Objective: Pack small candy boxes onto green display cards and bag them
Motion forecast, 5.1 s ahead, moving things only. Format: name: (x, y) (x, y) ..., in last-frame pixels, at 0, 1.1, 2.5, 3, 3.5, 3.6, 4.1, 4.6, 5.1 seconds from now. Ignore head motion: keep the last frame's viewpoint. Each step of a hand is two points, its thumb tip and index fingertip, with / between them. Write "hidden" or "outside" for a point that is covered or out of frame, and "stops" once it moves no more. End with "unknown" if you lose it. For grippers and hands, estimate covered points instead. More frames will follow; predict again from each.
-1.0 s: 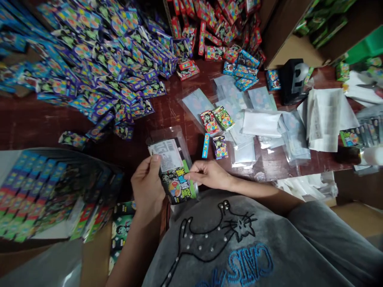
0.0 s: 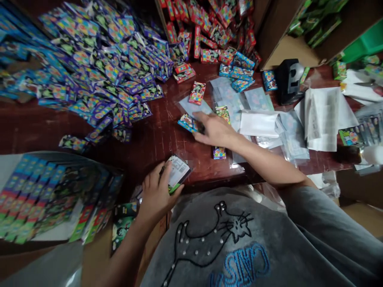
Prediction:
green display card in clear bag: (174, 174) (177, 174) (180, 165) (186, 167) (189, 162) (189, 161) (184, 152) (179, 150) (179, 150)
blue candy box: (188, 124) (191, 197) (207, 147) (201, 162) (199, 160) hidden hidden hidden hidden
purple candy box: (220, 151) (220, 151) (219, 147) (211, 160) (207, 157) (206, 156) (202, 147) hidden hidden
red candy box: (197, 93) (197, 93) (197, 93) (197, 93) (197, 93) (197, 93) (197, 93) (197, 93) (217, 149)
green candy box: (223, 115) (223, 115) (223, 115) (223, 115) (223, 115) (223, 115) (223, 115) (224, 117) (231, 150)
left hand: (181, 183)/(170, 162) (181, 184)/(168, 163) (184, 177)/(175, 150) (190, 176)/(189, 155) (193, 173)/(192, 152) (193, 171)/(192, 150) (192, 162)/(186, 141) (192, 124)/(191, 98) (216, 153)/(221, 127)
right hand: (197, 132)/(192, 118) (199, 191)/(192, 190) (209, 160)/(205, 135) (210, 176)/(201, 147) (211, 167)/(198, 144) (209, 166)/(197, 143) (204, 162)/(198, 140) (226, 135)/(212, 106) (230, 161)/(226, 136)

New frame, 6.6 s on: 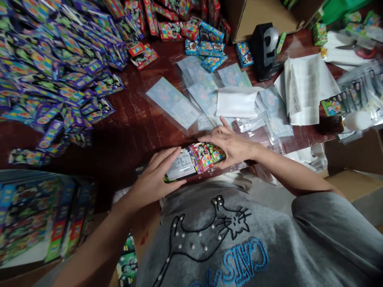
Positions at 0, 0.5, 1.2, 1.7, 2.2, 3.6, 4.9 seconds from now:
green display card in clear bag: (176, 167) (180, 164) (179, 160) (175, 155) (181, 155) (187, 138) (194, 148)
red candy box: (202, 156) (203, 153) (199, 155) (199, 145) (193, 150) hidden hidden
green candy box: (216, 151) (215, 151) (210, 154) (211, 145) (201, 151) (189, 110) hidden
left hand: (184, 177)/(182, 148) (186, 172)/(184, 149) (185, 170)/(186, 147) (185, 163)/(177, 139) (189, 164)/(186, 141) (192, 132)/(170, 106) (182, 127)/(181, 129)
right hand: (213, 168)/(196, 142) (211, 164)/(197, 139) (207, 165)/(191, 142) (204, 157)/(198, 132) (201, 165)/(189, 140) (196, 129)/(188, 102) (193, 125)/(196, 127)

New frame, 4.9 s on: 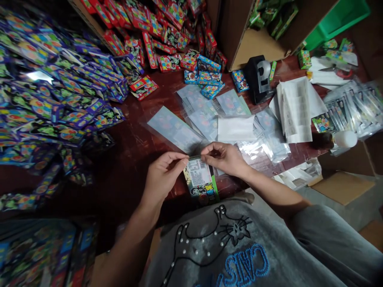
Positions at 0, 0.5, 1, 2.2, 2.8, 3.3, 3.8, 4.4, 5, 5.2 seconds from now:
green display card in clear bag: (200, 177) (202, 178) (203, 177) (206, 169) (206, 169) (203, 172) (200, 180) (200, 189) (201, 177) (203, 185)
white sticker sheet: (236, 129) (236, 129) (236, 129) (232, 129) (227, 131) (232, 126) stops
left hand: (188, 158)/(186, 157) (192, 164)/(187, 162) (197, 156)/(194, 157) (219, 123)/(215, 113) (217, 125)/(212, 114) (191, 158)/(193, 158) (190, 165)/(192, 161) (189, 172)/(178, 168) (193, 183)/(177, 168) (196, 180)/(182, 163)
right hand: (200, 156)/(201, 155) (208, 163)/(207, 160) (212, 164)/(208, 159) (238, 125)/(237, 110) (230, 119)/(227, 105) (211, 151)/(204, 133) (198, 157)/(182, 141) (203, 169)/(194, 135) (212, 163)/(224, 123) (209, 172)/(208, 135)

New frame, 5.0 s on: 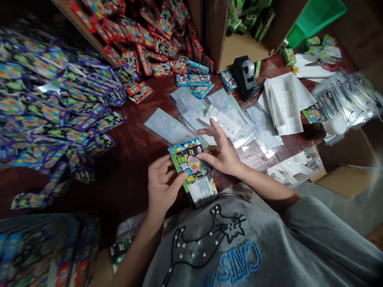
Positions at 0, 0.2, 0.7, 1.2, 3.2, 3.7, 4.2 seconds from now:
green display card in clear bag: (193, 170) (196, 178) (191, 182) (193, 184) (134, 190) stops
green display card in clear bag: (169, 128) (169, 128) (169, 128) (169, 128) (166, 154) (192, 178) (193, 185)
left hand: (186, 176)/(171, 163) (189, 173)/(176, 159) (175, 169)/(174, 164) (180, 166)/(178, 166) (180, 168)/(167, 158) unknown
right hand: (200, 155)/(211, 119) (199, 165)/(197, 130) (194, 166)/(193, 135) (187, 163)/(193, 132) (182, 179)/(179, 159) (198, 166)/(189, 155) (199, 184)/(195, 159)

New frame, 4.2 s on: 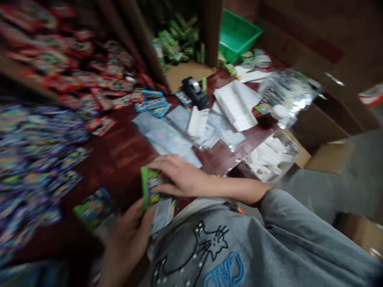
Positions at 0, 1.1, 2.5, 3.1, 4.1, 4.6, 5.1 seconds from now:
green display card in clear bag: (157, 198) (135, 181) (101, 216) stops
blue candy box: hidden hidden (157, 108) (198, 162) (186, 189) stops
purple candy box: hidden hidden hidden (82, 133) (199, 172) stops
red candy box: hidden hidden hidden hidden hidden (115, 60) (175, 142)
green candy box: hidden hidden hidden hidden hidden (181, 42) (217, 140)
green candy box: hidden hidden hidden hidden hidden (187, 46) (222, 136)
left hand: (152, 211)/(152, 201) (123, 174)/(129, 173) (56, 132)/(69, 128) (73, 136)/(75, 132) (136, 95)/(124, 70) (114, 59)/(107, 50) (177, 147)/(172, 148)
right hand: (151, 193)/(145, 171) (120, 172)/(140, 168) (153, 107)/(157, 94) (197, 159)/(189, 153) (175, 64)/(164, 24) (181, 47)/(177, 37) (216, 153)/(215, 139)

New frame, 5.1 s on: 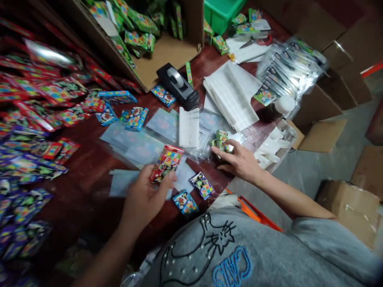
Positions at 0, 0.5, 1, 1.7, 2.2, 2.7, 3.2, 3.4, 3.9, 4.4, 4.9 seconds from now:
green display card in clear bag: (127, 183) (127, 183) (127, 183) (127, 183) (127, 183) (134, 181) (147, 232) (164, 227) (168, 220) (170, 209) (170, 212)
blue candy box: (186, 203) (186, 203) (188, 198) (194, 189) (183, 185) (183, 185) (183, 198) (182, 196) (188, 185) (187, 178) (191, 193)
purple candy box: (202, 185) (202, 185) (202, 185) (203, 180) (206, 171) (198, 183) (200, 181) (201, 181) (203, 179) (200, 174) hidden
red candy box: (167, 164) (207, 186) (218, 181) (213, 178) (216, 173) (207, 172) (207, 172) (207, 172) hidden hidden hidden
green candy box: (218, 147) (221, 151) (221, 151) (221, 151) (219, 150) (223, 171) (219, 168) stops
left hand: (172, 171)/(165, 169) (201, 189)/(202, 195) (190, 213)/(182, 190) (203, 193)/(191, 167) (220, 180)/(218, 166) (153, 196)/(153, 169) (159, 235)/(142, 211) (174, 233)/(157, 213) (178, 225)/(163, 204) (183, 220)/(161, 198) (176, 221)/(162, 200)
right hand: (219, 163)/(215, 146) (207, 204)/(201, 161) (221, 174)/(225, 171) (217, 180)/(194, 165) (225, 151)/(218, 126) (227, 186)/(218, 161) (198, 215)/(177, 195) (190, 208)/(175, 191) (194, 201)/(183, 174) (193, 194)/(180, 172) (203, 211)/(178, 184)

